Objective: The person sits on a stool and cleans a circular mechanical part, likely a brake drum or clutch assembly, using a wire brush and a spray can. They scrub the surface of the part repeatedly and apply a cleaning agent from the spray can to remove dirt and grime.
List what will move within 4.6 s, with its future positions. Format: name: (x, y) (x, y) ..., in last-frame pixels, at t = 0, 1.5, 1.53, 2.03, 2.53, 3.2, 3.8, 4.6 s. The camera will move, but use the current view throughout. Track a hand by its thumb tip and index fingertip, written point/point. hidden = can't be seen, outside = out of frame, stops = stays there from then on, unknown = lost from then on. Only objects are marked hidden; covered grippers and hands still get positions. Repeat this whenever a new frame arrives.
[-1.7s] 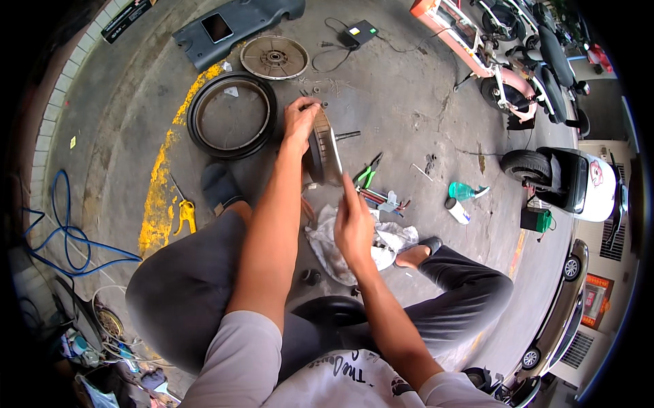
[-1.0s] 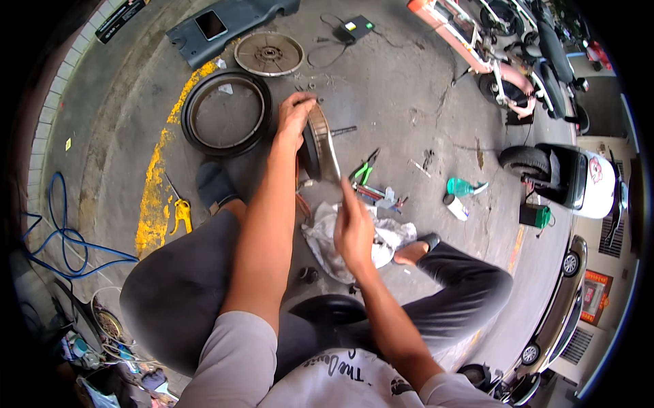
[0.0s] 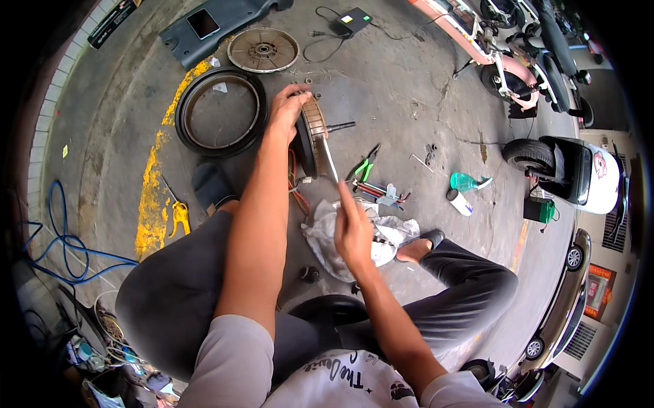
round motor stator with axle and cable: (312, 137) (305, 130) (304, 130) (313, 131) (311, 130) (310, 129) (309, 130) (301, 128)
wire brush with red handle: (332, 170) (326, 137) (327, 151) (332, 182) (329, 175) (328, 175) (326, 163) (319, 173)
left hand: (311, 92)/(311, 87) (297, 86)/(298, 81) (294, 87)/(295, 82) (304, 87)/(306, 83) (303, 85)/(305, 81) (303, 86)/(305, 82) (303, 89)/(303, 86) (296, 89)/(297, 86)
right hand: (342, 206)/(343, 176) (335, 186)/(338, 158) (335, 191)/(338, 164) (341, 222)/(341, 195) (338, 212)/(339, 187) (331, 206)/(336, 183) (330, 194)/(333, 169) (330, 212)/(331, 182)

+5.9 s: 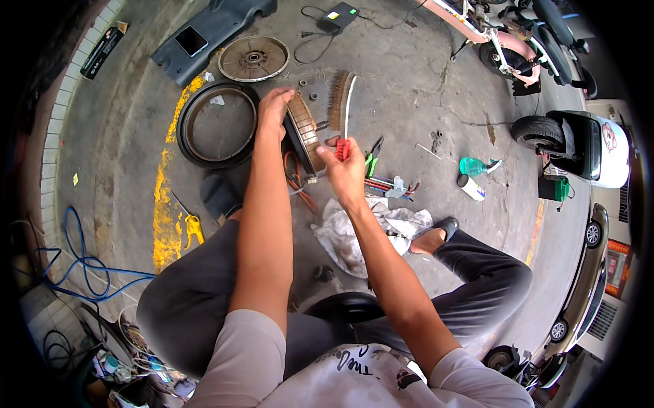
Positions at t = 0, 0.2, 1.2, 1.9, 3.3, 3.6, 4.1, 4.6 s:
wire brush with red handle: (343, 117) (341, 113) (337, 176) (318, 131) (327, 179) (319, 159) (327, 174) (343, 189)
right hand: (322, 149)/(331, 147) (312, 143)/(327, 144) (343, 205)/(348, 188) (334, 181)/(337, 149) (344, 218)/(340, 187) (335, 201)/(335, 172) (337, 201)/(339, 178) (352, 220)/(355, 197)

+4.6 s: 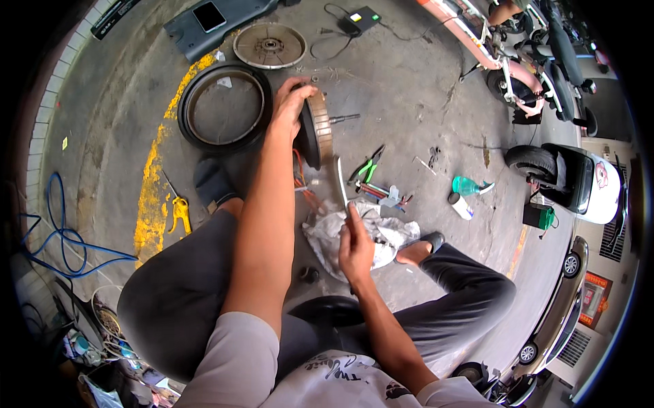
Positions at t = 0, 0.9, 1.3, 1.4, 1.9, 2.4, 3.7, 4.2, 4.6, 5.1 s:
round motor stator with axle and cable: (317, 129) (308, 126) (299, 132) (286, 128) (288, 125) (311, 132) (301, 127) (322, 160) (329, 149) (328, 146)
wire brush with red handle: (341, 191) (326, 129) (319, 134) (311, 154) (309, 171) (371, 135) (399, 183) (415, 184) (386, 198) (365, 184)
left hand: (312, 92)/(308, 79) (310, 91)/(307, 80) (294, 92)/(296, 81) (282, 89)/(285, 78) (280, 88)/(282, 78) (306, 91)/(305, 82) (290, 122)/(265, 100) (334, 137)/(323, 108) (340, 118)/(326, 102) (345, 104)/(327, 97)
right hand: (347, 223)/(353, 200) (329, 189)/(340, 152) (323, 187)/(334, 153) (317, 201)/(325, 167) (317, 215)/(322, 183) (370, 161)/(366, 159) (402, 209)/(396, 210) (411, 213)/(408, 214) (398, 225)/(403, 203) (385, 229)/(385, 198)

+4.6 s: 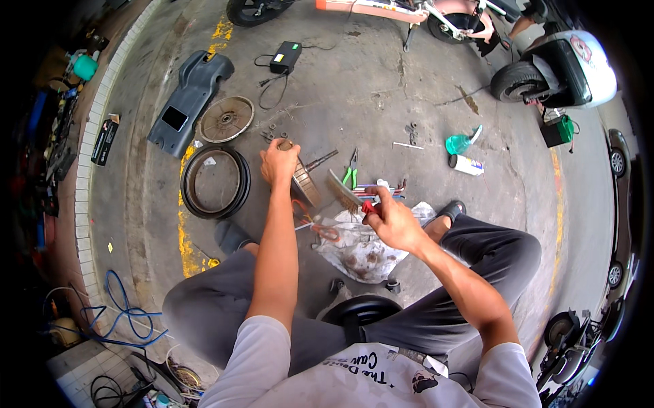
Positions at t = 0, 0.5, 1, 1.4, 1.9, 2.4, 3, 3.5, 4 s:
round motor stator with axle and cable: (301, 176) (303, 175) (299, 174) (305, 174) (299, 174) (289, 171) (314, 168) (312, 169) (301, 175)
wire brush with red handle: (350, 196) (324, 193) (316, 186) (309, 173) (305, 181) (311, 197) (319, 171) (314, 162) (306, 187)
left hand: (296, 149)/(282, 141) (297, 135)/(284, 136) (283, 130)/(281, 135) (281, 135)/(279, 138) (276, 142)/(274, 136) (278, 140)/(276, 135) (292, 135)/(282, 132) (287, 137)/(282, 133) (279, 145)/(276, 139)
right hand: (371, 215)/(371, 193) (358, 223)/(346, 197) (348, 220)/(336, 193) (339, 207)/(327, 177) (339, 219)/(322, 188) (339, 234)/(331, 205) (335, 201)/(336, 180) (331, 197)/(331, 176) (326, 213)/(323, 194)

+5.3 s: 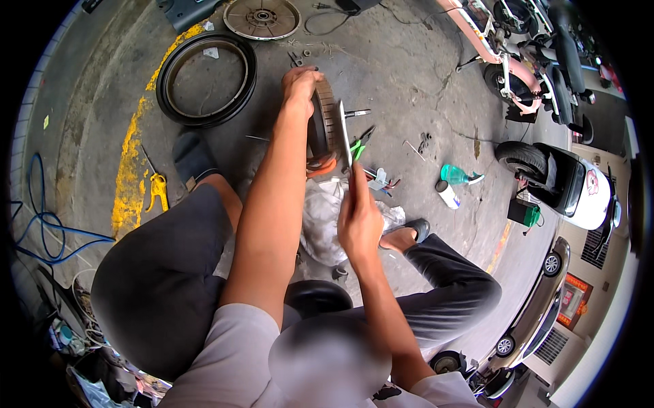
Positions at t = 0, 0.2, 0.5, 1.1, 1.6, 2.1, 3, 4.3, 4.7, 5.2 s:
round motor stator with axle and cable: (323, 119) (324, 119) (316, 119) (315, 121) (317, 121) (317, 123) (328, 124) (307, 110) (302, 114) (312, 116)
wire brush with red handle: (345, 145) (345, 189) (339, 144) (381, 127) (356, 108) (346, 72) (355, 131) (325, 162) (321, 138) (330, 145)
left hand: (321, 75)/(315, 66) (322, 75)/(318, 66) (321, 73)/(315, 66) (317, 79)/(311, 71) (317, 74)/(310, 71) (324, 81)/(317, 70) (330, 79)/(328, 69) (310, 74)/(309, 64) (313, 78)/(313, 69) (315, 77)/(315, 68)
right hand: (351, 195)/(360, 167) (350, 228)/(359, 199) (348, 199)/(355, 171) (362, 157)/(371, 155) (328, 137)/(347, 136) (334, 95)/(347, 102) (358, 175)/(364, 158) (331, 203)/(337, 188) (327, 184)/(336, 167) (332, 188)/(341, 171)

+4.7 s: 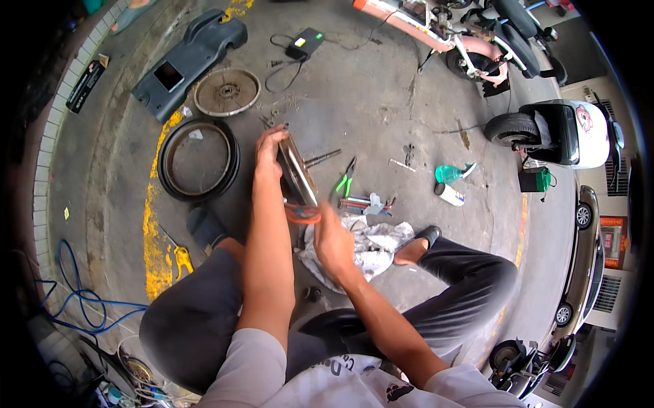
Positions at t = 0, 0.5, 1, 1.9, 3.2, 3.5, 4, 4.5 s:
round motor stator with axle and cable: (292, 168) (302, 168) (310, 172) (296, 177) (307, 168) stops
wire brush with red handle: (310, 187) (320, 190) (352, 178) (301, 118) (328, 198) (332, 188) (327, 161) (331, 181)
left hand: (292, 135)/(290, 126) (293, 134)/(292, 125) (297, 134)/(296, 125) (286, 141)/(287, 132) (295, 132)/(292, 124) stops
right hand: (325, 224)/(329, 208) (332, 226)/(335, 210) (343, 204)/(353, 200) (291, 151)/(311, 147) (343, 227)/(343, 206) (345, 223)/(346, 203) (341, 197)/(343, 180) (345, 214)/(347, 196)

